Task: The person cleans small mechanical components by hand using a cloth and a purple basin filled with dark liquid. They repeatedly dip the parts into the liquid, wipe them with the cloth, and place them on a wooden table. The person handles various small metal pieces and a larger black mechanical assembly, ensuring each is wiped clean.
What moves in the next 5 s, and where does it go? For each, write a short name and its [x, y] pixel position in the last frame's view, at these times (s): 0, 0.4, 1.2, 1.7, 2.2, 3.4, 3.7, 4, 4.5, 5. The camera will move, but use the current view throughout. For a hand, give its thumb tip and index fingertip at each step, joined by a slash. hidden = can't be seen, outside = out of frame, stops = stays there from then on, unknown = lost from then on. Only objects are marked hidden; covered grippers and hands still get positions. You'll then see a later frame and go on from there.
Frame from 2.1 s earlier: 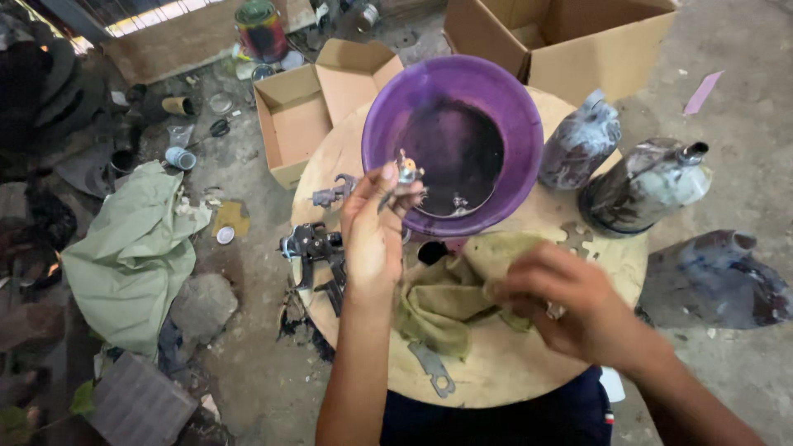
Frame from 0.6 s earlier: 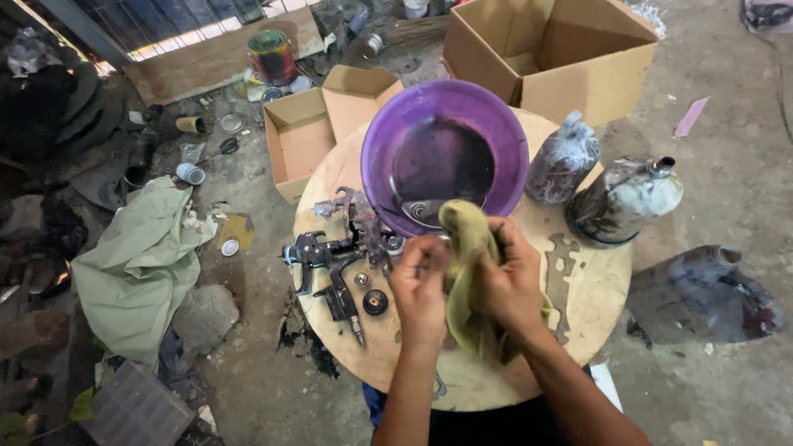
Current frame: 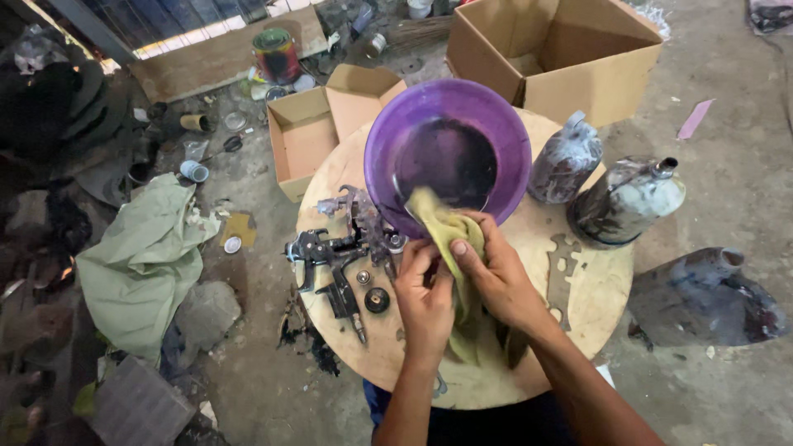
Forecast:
olive-green cloth: [466, 275] [471, 270] [464, 281] [459, 279] [474, 249] [472, 269] [468, 279] [471, 257] [478, 268] [476, 290]
round silver spray-gun air cap: hidden hidden hidden hidden [454, 261] [454, 267] [461, 262] [471, 256] [436, 257] [442, 256]
left hand: [451, 255]/[449, 243] [462, 255]/[462, 241] [452, 271]/[457, 252] [445, 266]/[455, 256] [442, 258]/[454, 261] [433, 269]/[450, 258] [458, 279]/[479, 260] [453, 273]/[469, 253] [433, 270]/[439, 263] [460, 263]/[466, 264]
right hand: [464, 235]/[462, 223] [480, 236]/[468, 231] [478, 243]/[468, 239] [468, 268]/[464, 230] [496, 223]/[512, 210] [497, 238]/[471, 231] [486, 242]/[471, 232] [512, 229]/[475, 219] [491, 246]/[486, 223] [475, 249]/[474, 229]

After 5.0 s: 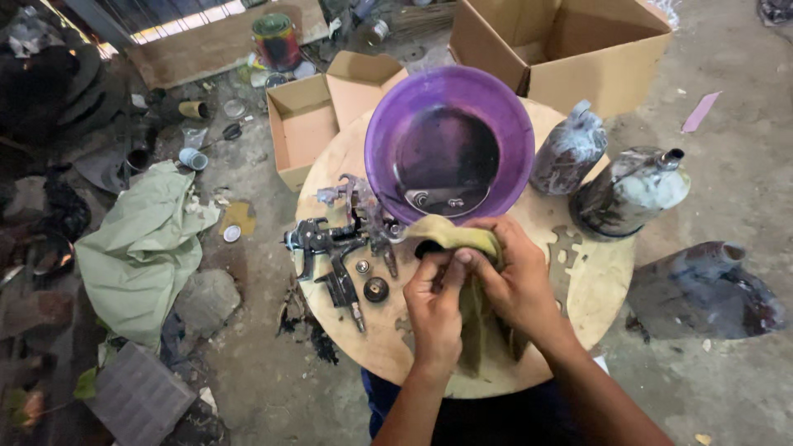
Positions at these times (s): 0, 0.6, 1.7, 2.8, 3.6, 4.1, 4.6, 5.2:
olive-green cloth: [477, 285] [492, 309] [509, 308] [509, 308] [512, 309] [503, 240] [477, 250] [480, 230]
round silver spray-gun air cap: [444, 250] [451, 248] [397, 287] [397, 292] [397, 292] hidden hidden hidden
small metal fluid nozzle: [455, 202] [455, 202] [455, 202] [437, 195] [432, 179] [443, 157] [444, 160] [444, 164]
left hand: [462, 257]/[468, 258] [435, 257]/[447, 252] [418, 323]/[407, 314] [421, 197]/[434, 184] [431, 187]/[436, 167] [443, 168]/[435, 148] [452, 165]/[431, 136] [444, 166]/[436, 149]
right hand: [477, 243]/[476, 224] [504, 281]/[512, 257] [401, 300]/[389, 284] [456, 201]/[452, 189] [516, 280]/[531, 249] [520, 145]/[502, 155] [463, 141]/[461, 143] [506, 120]/[501, 135]

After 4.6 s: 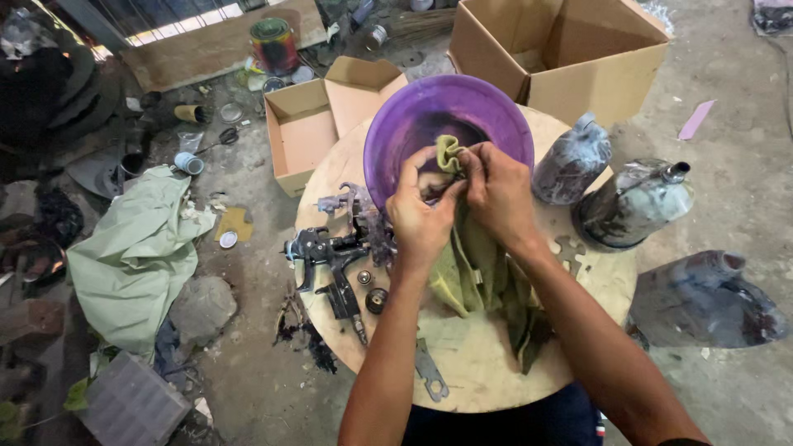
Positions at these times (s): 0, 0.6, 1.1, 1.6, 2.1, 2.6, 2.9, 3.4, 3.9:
olive-green cloth: [483, 266] [487, 248] [477, 304] [477, 304] [453, 284] [450, 286] [456, 275] [447, 274] [444, 274]
left hand: [459, 182]/[438, 153] [451, 183]/[443, 166] [438, 181]/[428, 164] [443, 184]/[431, 165] [441, 184]/[431, 171] [438, 184]/[426, 170] [444, 187]/[429, 169] [445, 190]/[436, 178] [443, 189]/[434, 178]
right hand: [470, 158]/[467, 159] [514, 138]/[508, 152] [543, 341]/[525, 307] [549, 286]/[545, 265] [455, 204]/[447, 192] [459, 217]/[460, 210] [478, 173]/[482, 160] [458, 175]/[457, 165] [459, 175]/[458, 165]

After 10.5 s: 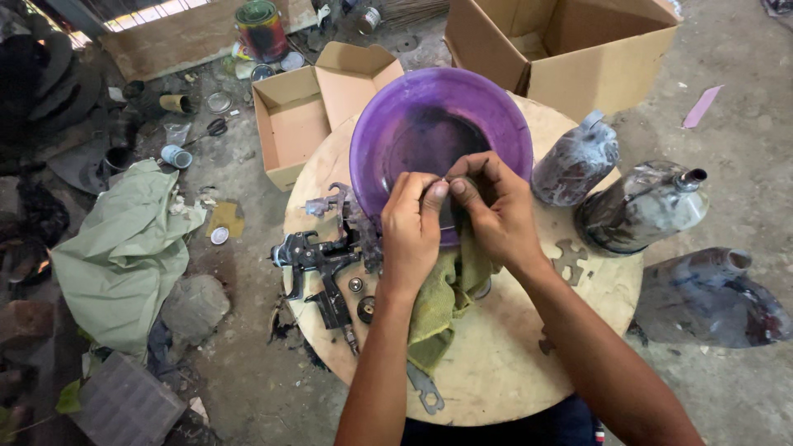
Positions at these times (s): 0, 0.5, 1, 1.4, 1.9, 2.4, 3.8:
left hand: [441, 181]/[438, 184] [438, 179]/[436, 183] [431, 177]/[431, 187] [446, 190]/[439, 168] [434, 185]/[432, 163] [439, 186]/[435, 174] [447, 197]/[440, 180]
right hand: [454, 183]/[457, 175] [453, 184]/[453, 176] [446, 187]/[447, 177] [454, 181]/[454, 171] [470, 170]/[478, 161] [454, 182]/[454, 173] [459, 182]/[460, 171]

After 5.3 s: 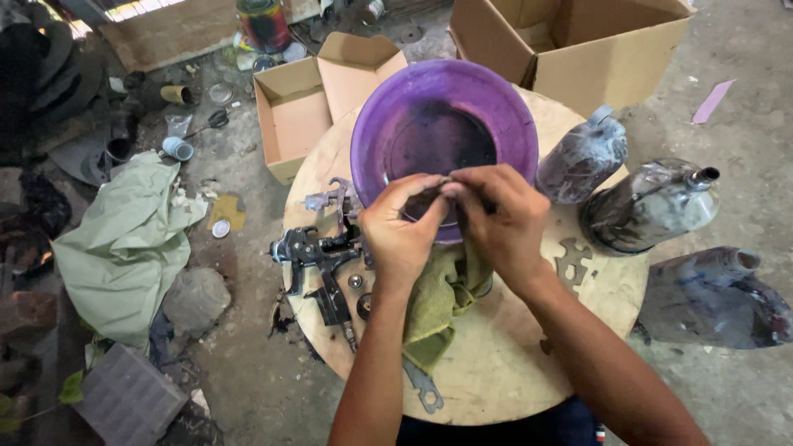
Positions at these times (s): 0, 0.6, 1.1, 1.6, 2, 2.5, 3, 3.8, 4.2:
left hand: [443, 192]/[434, 176] [452, 197]/[440, 183] [448, 200]/[441, 188] [449, 198]/[444, 192] [451, 200]/[446, 194] [453, 201]/[448, 194] [453, 194]/[447, 182] [441, 184]/[434, 189] [450, 186]/[441, 184]
right hand: [451, 182]/[460, 173] [460, 177]/[460, 175] [454, 187]/[456, 181] [470, 170]/[468, 171] [464, 176]/[462, 176] [467, 173]/[467, 179] [467, 169]/[461, 177] [455, 181]/[452, 172] [458, 184]/[459, 172]

